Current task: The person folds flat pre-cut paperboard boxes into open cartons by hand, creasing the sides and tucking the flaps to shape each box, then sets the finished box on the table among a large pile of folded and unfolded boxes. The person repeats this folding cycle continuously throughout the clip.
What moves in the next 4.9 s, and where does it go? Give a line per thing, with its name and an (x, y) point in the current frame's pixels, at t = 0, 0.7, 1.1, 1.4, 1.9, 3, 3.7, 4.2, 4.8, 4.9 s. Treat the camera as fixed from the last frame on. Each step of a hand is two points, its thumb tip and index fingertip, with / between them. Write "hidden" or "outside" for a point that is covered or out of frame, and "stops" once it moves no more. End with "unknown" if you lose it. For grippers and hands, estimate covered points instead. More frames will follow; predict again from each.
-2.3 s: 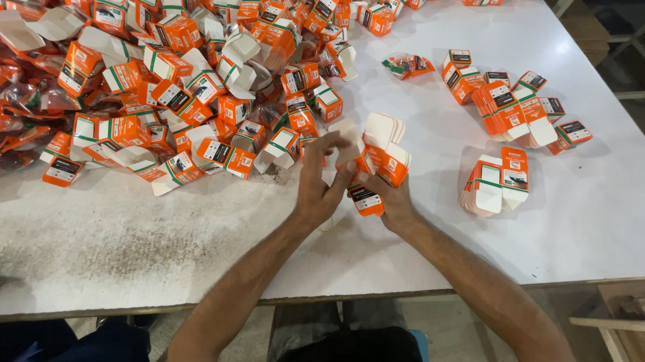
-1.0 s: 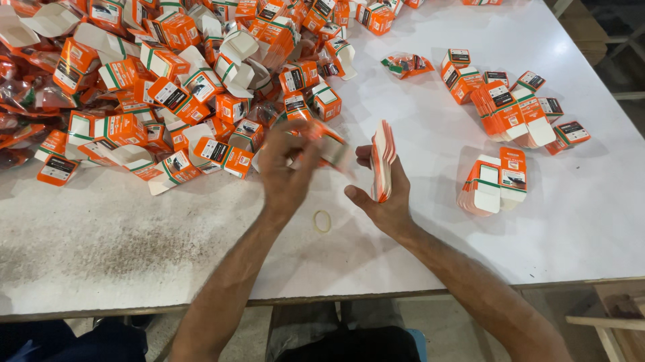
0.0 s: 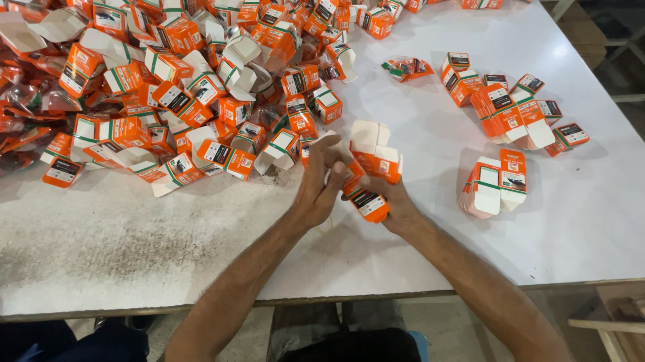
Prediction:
stack of flat orange box blanks: (377, 157) (376, 169) (382, 157) (393, 157) (373, 170) (366, 166) (377, 158) (379, 158) (372, 172) (374, 180)
orange paperboard carton: hidden hidden hidden hidden hidden (353, 176) (364, 188) (366, 190) (156, 38) (156, 38)
left hand: (345, 166)/(343, 145) (341, 164)/(336, 144) (337, 159)/(347, 156) (355, 171)/(355, 165) (344, 167)/(342, 132) (340, 156)/(341, 168) (342, 164)/(351, 165) (350, 169)/(353, 169) (338, 158)/(334, 126) (351, 180)/(359, 151)
right hand: (364, 178)/(353, 159) (346, 195)/(351, 163) (366, 176)/(358, 157) (365, 174)/(366, 158) (368, 169)/(356, 153) (346, 190)/(351, 164) (366, 166)/(353, 164) (366, 166)/(357, 168) (362, 174)/(349, 164) (366, 174)/(352, 167)

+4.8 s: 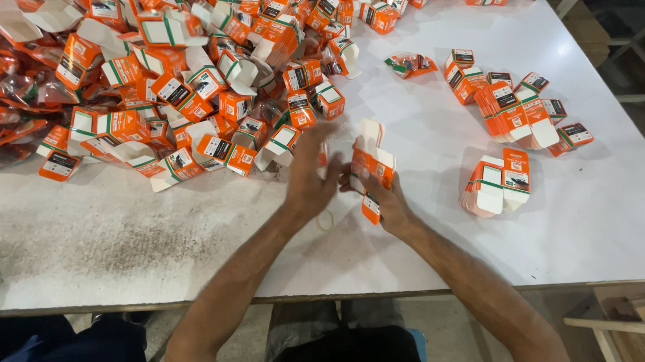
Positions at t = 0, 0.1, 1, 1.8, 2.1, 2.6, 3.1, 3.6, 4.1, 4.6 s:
stack of flat orange box blanks: (373, 169) (375, 177) (376, 167) (383, 158) (375, 166) (366, 179) (367, 169) (371, 185) (373, 163) (380, 164)
orange paperboard carton: hidden hidden hidden hidden hidden hidden (353, 190) (353, 180) (355, 189) (306, 112)
left hand: (339, 154)/(335, 122) (352, 177)/(361, 148) (346, 154)/(348, 173) (333, 156)/(347, 158) (346, 160)/(341, 163) (344, 177)/(352, 152) (344, 167)/(348, 146) (338, 163)/(330, 148) (339, 161)/(340, 160) (316, 141)/(296, 122)
right hand: (363, 171)/(350, 161) (367, 172)/(353, 164) (349, 190)/(353, 160) (362, 172)/(358, 154) (346, 187)/(370, 142) (360, 176)/(340, 176) (351, 178)/(341, 169) (342, 194)/(354, 158) (357, 177)/(347, 167) (353, 181)/(376, 140)

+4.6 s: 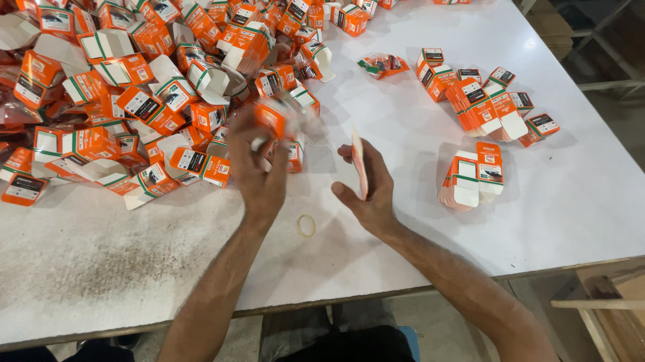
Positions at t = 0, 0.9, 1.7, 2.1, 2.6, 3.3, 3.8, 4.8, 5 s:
thick stack of flat orange box blanks: (472, 177) (472, 177) (472, 177) (472, 177) (472, 177) (346, 156) (361, 164) (339, 206) (339, 219)
orange paperboard carton: (282, 118) (124, 26) (124, 26) (124, 26) (124, 26) hidden hidden hidden hidden
orange paperboard carton: hidden (342, 192) (341, 192) (346, 192) (158, 8) (123, 28) stops
left hand: (294, 147)/(273, 128) (329, 170)/(327, 148) (325, 169)/(330, 161) (330, 174)/(338, 171) (280, 148)/(257, 114) (363, 188)/(334, 145) (352, 182)/(348, 164) (290, 141)/(292, 149) (276, 132)/(275, 139)
right hand: (334, 184)/(354, 142) (338, 178)/(328, 164) (340, 173)/(330, 159) (344, 169)/(333, 160) (390, 155)/(442, 115) (353, 166)/(360, 118) (360, 177)/(342, 152) (360, 221)/(320, 209) (354, 239)/(325, 227)

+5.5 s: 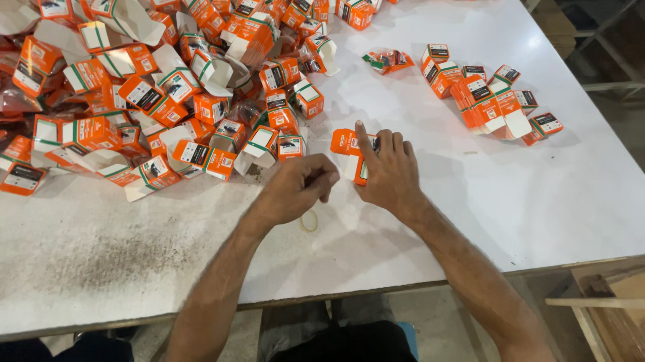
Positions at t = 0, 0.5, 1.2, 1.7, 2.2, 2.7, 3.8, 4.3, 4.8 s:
thick stack of flat orange box blanks: (358, 153) (372, 156) (346, 171) (347, 164) (363, 147) (351, 166) (368, 164) (373, 150) (372, 152)
orange paperboard carton: hidden hidden hidden hidden hidden hidden (333, 175) (344, 177) (236, 87)
left hand: (330, 183)/(328, 185) (289, 179)/(289, 142) (341, 168)/(339, 148) (362, 186)/(337, 142) (342, 163)/(308, 130) (334, 169)/(327, 142) (318, 158)/(309, 135) (321, 158)/(328, 158) (318, 158)/(295, 125)
right hand: (359, 181)/(362, 125) (378, 161)/(355, 144) (362, 198)/(329, 166) (331, 188)/(344, 150) (348, 168)/(345, 162) (345, 188)/(328, 170) (332, 193)/(349, 150) (351, 176)/(350, 151) (349, 178)/(347, 147)

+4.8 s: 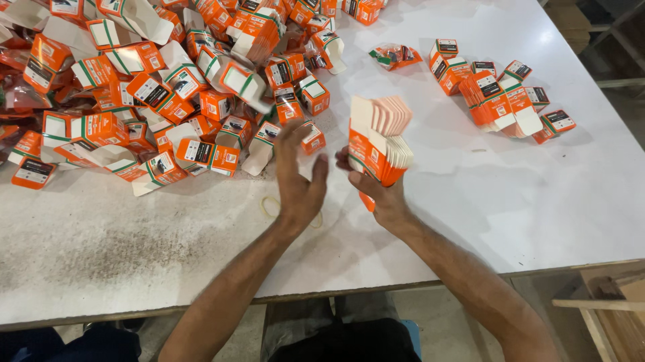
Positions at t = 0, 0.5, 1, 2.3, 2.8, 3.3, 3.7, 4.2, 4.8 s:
thick stack of flat orange box blanks: (378, 149) (380, 141) (380, 148) (384, 147) (366, 157) (371, 146) (382, 148) (380, 151) (382, 155)
orange paperboard carton: (242, 82) (266, 105) stops
orange paperboard carton: hidden hidden hidden hidden hidden (358, 169) (347, 171) stops
left hand: (323, 155)/(301, 121) (326, 154)/(319, 155) (324, 156)/(332, 152) (340, 164)/(339, 158) (347, 164)/(344, 142) (329, 160)/(325, 156) (336, 163)/(323, 147) (322, 152)/(319, 135) (332, 160)/(334, 147)
right hand: (354, 175)/(352, 144) (378, 165)/(347, 148) (347, 183)/(352, 147) (357, 174)/(358, 149) (356, 186)/(344, 156) (372, 170)/(343, 152) (355, 178)/(357, 140) (347, 188)/(351, 144) (351, 194)/(356, 147)

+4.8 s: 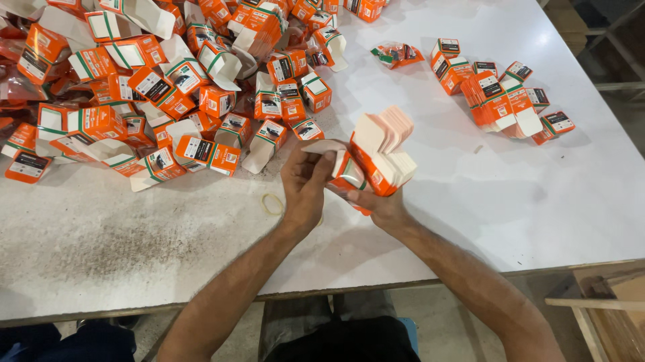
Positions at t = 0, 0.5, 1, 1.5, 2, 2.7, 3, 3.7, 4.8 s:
thick stack of flat orange box blanks: (382, 154) (382, 148) (369, 149) (373, 144) (373, 156) (371, 170) (383, 146) (387, 153) (375, 156)
orange paperboard carton: (345, 171) (354, 174) (197, 18) (214, 19) stops
orange paperboard carton: hidden hidden hidden (355, 168) (341, 166) (341, 176) (355, 176) (314, 130) hidden
left hand: (332, 157)/(335, 145) (328, 163)/(341, 156) (307, 138)/(298, 112) (333, 159)/(328, 144) (328, 146)/(324, 142) (336, 162)/(327, 129) (342, 165)/(344, 154) (307, 137)/(296, 130) (332, 152)/(334, 168)
right hand: (351, 192)/(357, 145) (365, 172)/(354, 150) (355, 168)/(344, 151) (363, 168)/(341, 154) (334, 185)/(352, 151) (331, 195)/(361, 140) (359, 175)/(352, 150) (347, 179)/(363, 144) (337, 185)/(353, 149)

